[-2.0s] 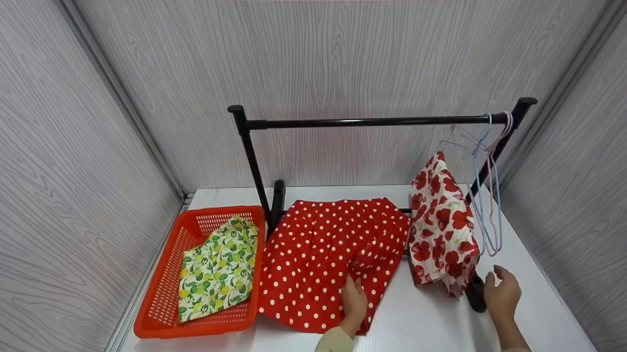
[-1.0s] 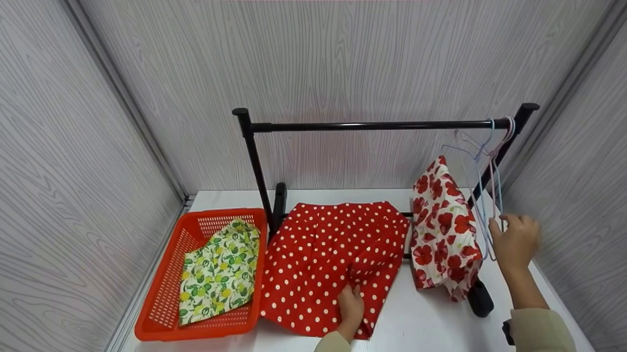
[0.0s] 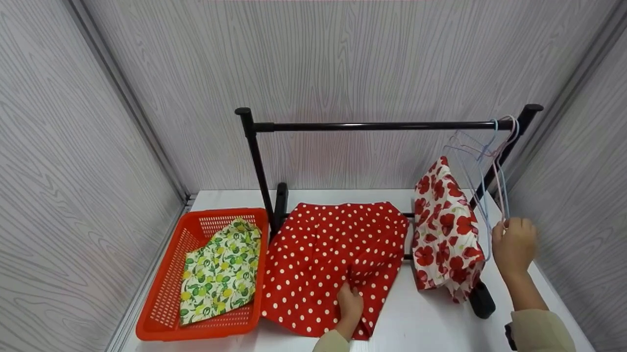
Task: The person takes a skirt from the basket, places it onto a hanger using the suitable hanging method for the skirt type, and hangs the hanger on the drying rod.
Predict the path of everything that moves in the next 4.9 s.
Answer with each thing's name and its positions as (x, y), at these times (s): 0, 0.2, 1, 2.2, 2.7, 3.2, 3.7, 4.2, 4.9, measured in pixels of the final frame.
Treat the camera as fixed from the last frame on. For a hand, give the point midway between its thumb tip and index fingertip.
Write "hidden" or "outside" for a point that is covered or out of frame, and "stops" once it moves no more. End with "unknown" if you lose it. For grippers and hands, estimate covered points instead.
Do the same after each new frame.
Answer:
pink wire hanger: (498, 186) (499, 185) (505, 183) (539, 206) (564, 228) (493, 223) (443, 226) (437, 232) (425, 247)
left hand: (352, 278) (351, 279) (350, 279) (352, 279) (351, 279) (352, 274) (357, 270) (360, 270) (376, 263)
right hand: (500, 220) (500, 219) (505, 224) (547, 263) (575, 296) (506, 277) (452, 273) (437, 276) (425, 279)

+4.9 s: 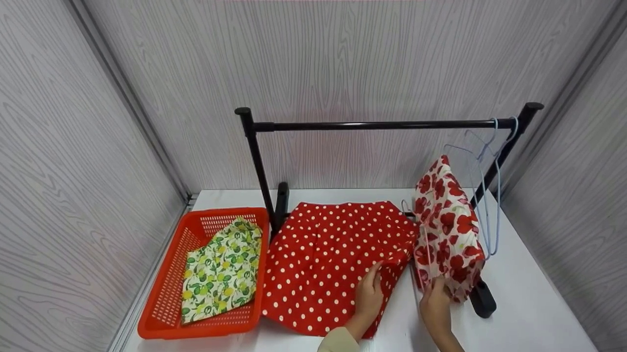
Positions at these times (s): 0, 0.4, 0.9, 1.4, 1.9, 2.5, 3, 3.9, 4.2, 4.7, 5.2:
red polka-dot skirt: (336, 266) (336, 266) (336, 265) (338, 265) (340, 265) (340, 264) (340, 264) (341, 262) (343, 261) (353, 259) (355, 258)
pink wire hanger: (425, 246) (416, 249) (413, 248) (414, 248) (401, 250) (394, 255) (380, 253) (365, 242) (358, 243) (350, 243) (341, 244)
left hand: (376, 262) (387, 265) (405, 276) (406, 276) (403, 256) (397, 258) (378, 246) (363, 234) (356, 235) (344, 237) (334, 239)
right hand: (426, 278) (414, 279) (409, 279) (410, 281) (409, 278) (415, 262) (416, 253) (412, 237) (421, 239) (437, 237) (440, 242)

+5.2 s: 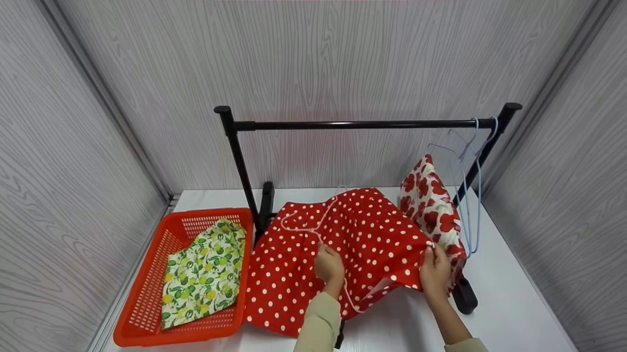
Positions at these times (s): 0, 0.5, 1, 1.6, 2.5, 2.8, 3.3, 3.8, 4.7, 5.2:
pink wire hanger: (326, 244) (321, 244) (310, 240) (307, 238) (324, 239) (316, 238) (323, 238) (341, 241) (343, 245) (350, 235)
left hand: (320, 239) (313, 238) (304, 236) (305, 232) (323, 237) (316, 238) (324, 239) (341, 244) (332, 265) (336, 253)
right hand: (424, 240) (426, 242) (430, 260) (419, 287) unknown

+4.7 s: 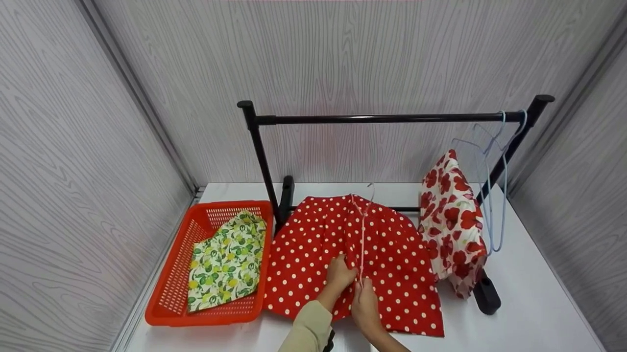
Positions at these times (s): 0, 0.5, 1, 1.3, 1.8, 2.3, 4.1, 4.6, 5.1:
red polka-dot skirt: (353, 261) (353, 257) (365, 248) (370, 233) (389, 221) (404, 215) (433, 224) stops
pink wire hanger: (362, 240) (368, 230) (385, 209) (394, 189) (413, 169) (440, 161) (475, 174) (474, 181) (473, 181)
left hand: (350, 259) (354, 247) (364, 240) (373, 241) (385, 260) (357, 259) unknown
right hand: (353, 277) (360, 267) (380, 249) (391, 237) (416, 220) (440, 206) (476, 217) (478, 224) (487, 227)

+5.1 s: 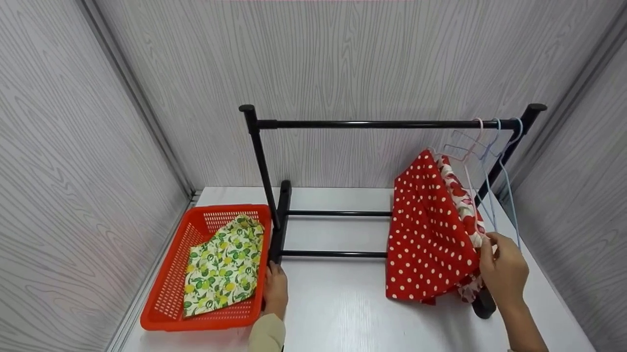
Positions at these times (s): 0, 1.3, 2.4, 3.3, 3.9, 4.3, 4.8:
green and yellow lemon-print skirt: (224, 268) (224, 268) (225, 265) (226, 265) (228, 265) (230, 263) (235, 257)
left hand: (274, 267) (260, 239) (231, 286) (224, 282) (214, 277) (213, 255) (223, 233)
right hand: (483, 231) (504, 268) (474, 285) stops

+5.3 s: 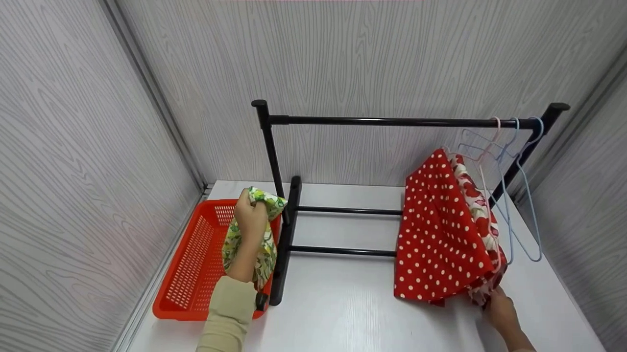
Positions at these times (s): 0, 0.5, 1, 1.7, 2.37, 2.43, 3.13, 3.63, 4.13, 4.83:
green and yellow lemon-print skirt: (255, 235) (294, 211) (329, 227) (340, 280) (339, 278) (339, 278) (341, 278) (341, 278) (343, 278) (361, 280)
left hand: (252, 201) (301, 166) (339, 166) (360, 245) (308, 259) (300, 263) (285, 270) (289, 266) (292, 257) (332, 239)
right hand: (480, 288) (480, 290) (480, 288) (482, 288) (481, 289) (482, 289) (474, 296) (435, 317) (393, 300) (345, 267)

